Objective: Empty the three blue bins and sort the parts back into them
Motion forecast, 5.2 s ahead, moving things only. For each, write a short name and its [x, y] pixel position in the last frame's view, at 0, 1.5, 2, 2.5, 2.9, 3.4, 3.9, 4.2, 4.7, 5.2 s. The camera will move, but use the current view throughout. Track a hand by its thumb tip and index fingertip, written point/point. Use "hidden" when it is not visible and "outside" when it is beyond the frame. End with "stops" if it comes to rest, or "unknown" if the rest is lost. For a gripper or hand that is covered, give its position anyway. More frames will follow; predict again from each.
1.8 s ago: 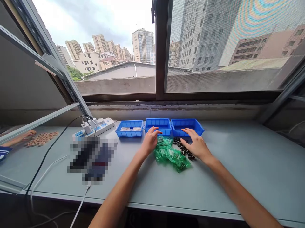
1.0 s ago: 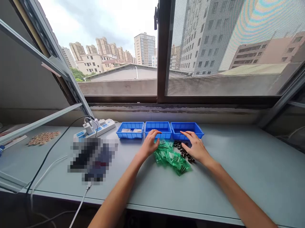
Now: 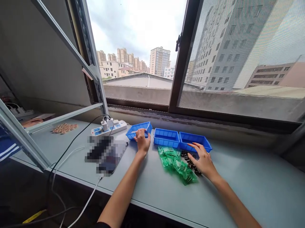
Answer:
blue plastic bin: [139, 131] [156, 158] [151, 160] [151, 154] [168, 142] [149, 115] [141, 131] stops
bunch of clear bags of metal parts: [134, 134] hidden hidden hidden [147, 165] [147, 165] [147, 165] [147, 165] [148, 158] [147, 155]
left hand: [147, 133]/[147, 131] [161, 169]/[154, 153] [159, 170]/[154, 157] unknown
right hand: [189, 152]/[187, 145] [167, 169]/[168, 153] [160, 178]/[158, 158] [165, 170]/[163, 159] [176, 158]/[182, 143] [189, 145]/[189, 136] [199, 141]/[197, 141] [196, 140]/[196, 144] [196, 140]/[195, 143] [195, 141]/[196, 140]

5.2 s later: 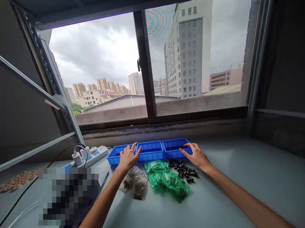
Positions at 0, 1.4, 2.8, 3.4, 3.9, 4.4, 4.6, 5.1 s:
black screw: hidden hidden hidden hidden hidden [172, 157] [167, 160] [166, 160]
left hand: [140, 150]/[137, 145] [170, 178]/[170, 171] [178, 189]/[171, 187] [166, 172]/[166, 174] [167, 173]/[166, 174] [165, 164]/[166, 166] [164, 162]/[166, 167] [163, 161]/[165, 162]
right hand: [181, 148]/[183, 147] [184, 148]/[183, 148] [179, 163]/[176, 162] [180, 164]/[178, 163] [179, 162]/[175, 162] [170, 158]/[170, 155] [165, 162]/[166, 157] [164, 163]/[167, 158]

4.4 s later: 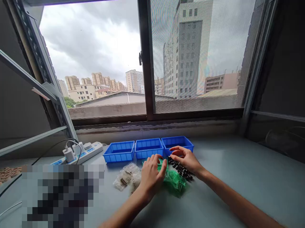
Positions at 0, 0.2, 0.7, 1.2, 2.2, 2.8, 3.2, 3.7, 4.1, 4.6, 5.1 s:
black screw: [171, 154] [166, 157] [165, 157] [168, 154] hidden hidden hidden hidden hidden hidden hidden
left hand: [164, 162]/[164, 163] [164, 159]/[165, 164] [163, 158]/[164, 159] [161, 159]/[162, 158] [163, 161]/[165, 160] [165, 164]/[168, 163] [170, 170]/[173, 171] [168, 171]/[172, 171] [166, 169]/[170, 169] [167, 166]/[169, 166] [167, 164]/[168, 164]
right hand: [169, 155]/[169, 152] [165, 159]/[165, 155] [165, 160]/[166, 156] [167, 156]/[165, 152] [182, 142]/[181, 144] [177, 158]/[176, 155] [178, 170]/[172, 157] [176, 163]/[173, 161] [174, 161]/[171, 157] [167, 163]/[166, 158] [166, 161]/[165, 160]

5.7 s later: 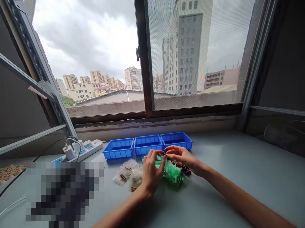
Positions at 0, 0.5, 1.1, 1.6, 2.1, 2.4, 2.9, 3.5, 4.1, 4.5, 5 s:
black screw: [165, 153] [172, 144] hidden hidden hidden hidden hidden hidden hidden hidden hidden
left hand: [163, 157]/[164, 155] [162, 156]/[165, 155] [168, 161]/[166, 161] [165, 159]/[167, 160] [167, 162]/[165, 163] [167, 161]/[167, 162] [166, 160]/[170, 160] [169, 164]/[171, 171] [167, 164]/[170, 171] stops
right hand: [165, 155]/[163, 152] [171, 144]/[169, 144] [178, 139]/[178, 140] [179, 140]/[177, 141] [177, 146]/[173, 144] [171, 161]/[167, 155] [171, 162]/[165, 157] [171, 162]/[166, 158] [171, 160]/[167, 154] [172, 157]/[168, 153] [175, 155]/[173, 156]

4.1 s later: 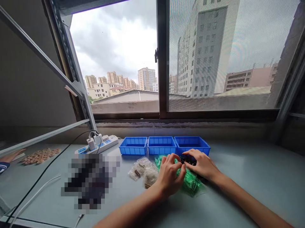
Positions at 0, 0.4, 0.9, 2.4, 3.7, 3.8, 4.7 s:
black screw: hidden hidden [190, 157] [181, 153] [180, 155] [180, 154] [191, 145]
left hand: [182, 165]/[185, 173] [181, 164]/[184, 172] [180, 165]/[183, 172] [179, 161]/[179, 156] [176, 158]/[180, 155] [177, 158]/[179, 156] [182, 166]/[182, 167]
right hand: [186, 161]/[181, 156] [187, 159]/[182, 155] [189, 158]/[188, 158] [182, 154]/[179, 150] [181, 158]/[176, 153] [181, 157]/[176, 154] [190, 145]/[189, 145]

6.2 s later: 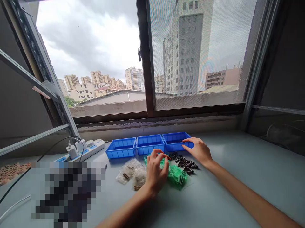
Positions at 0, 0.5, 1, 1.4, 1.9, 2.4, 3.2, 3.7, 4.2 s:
left hand: [165, 158]/[170, 161] [165, 158]/[170, 161] [166, 159]/[170, 162] [162, 155]/[166, 157] [140, 148]/[134, 144] [140, 148]/[134, 148] [156, 151]/[156, 147] [146, 149]/[144, 146] [143, 147]/[140, 142]
right hand: [184, 145]/[182, 143] [184, 144]/[182, 142] [185, 143]/[181, 142] [184, 143]/[181, 143] [184, 143]/[183, 137] [183, 145]/[183, 140] [177, 149]/[175, 149] [184, 141]/[183, 142] [184, 141]/[183, 143]

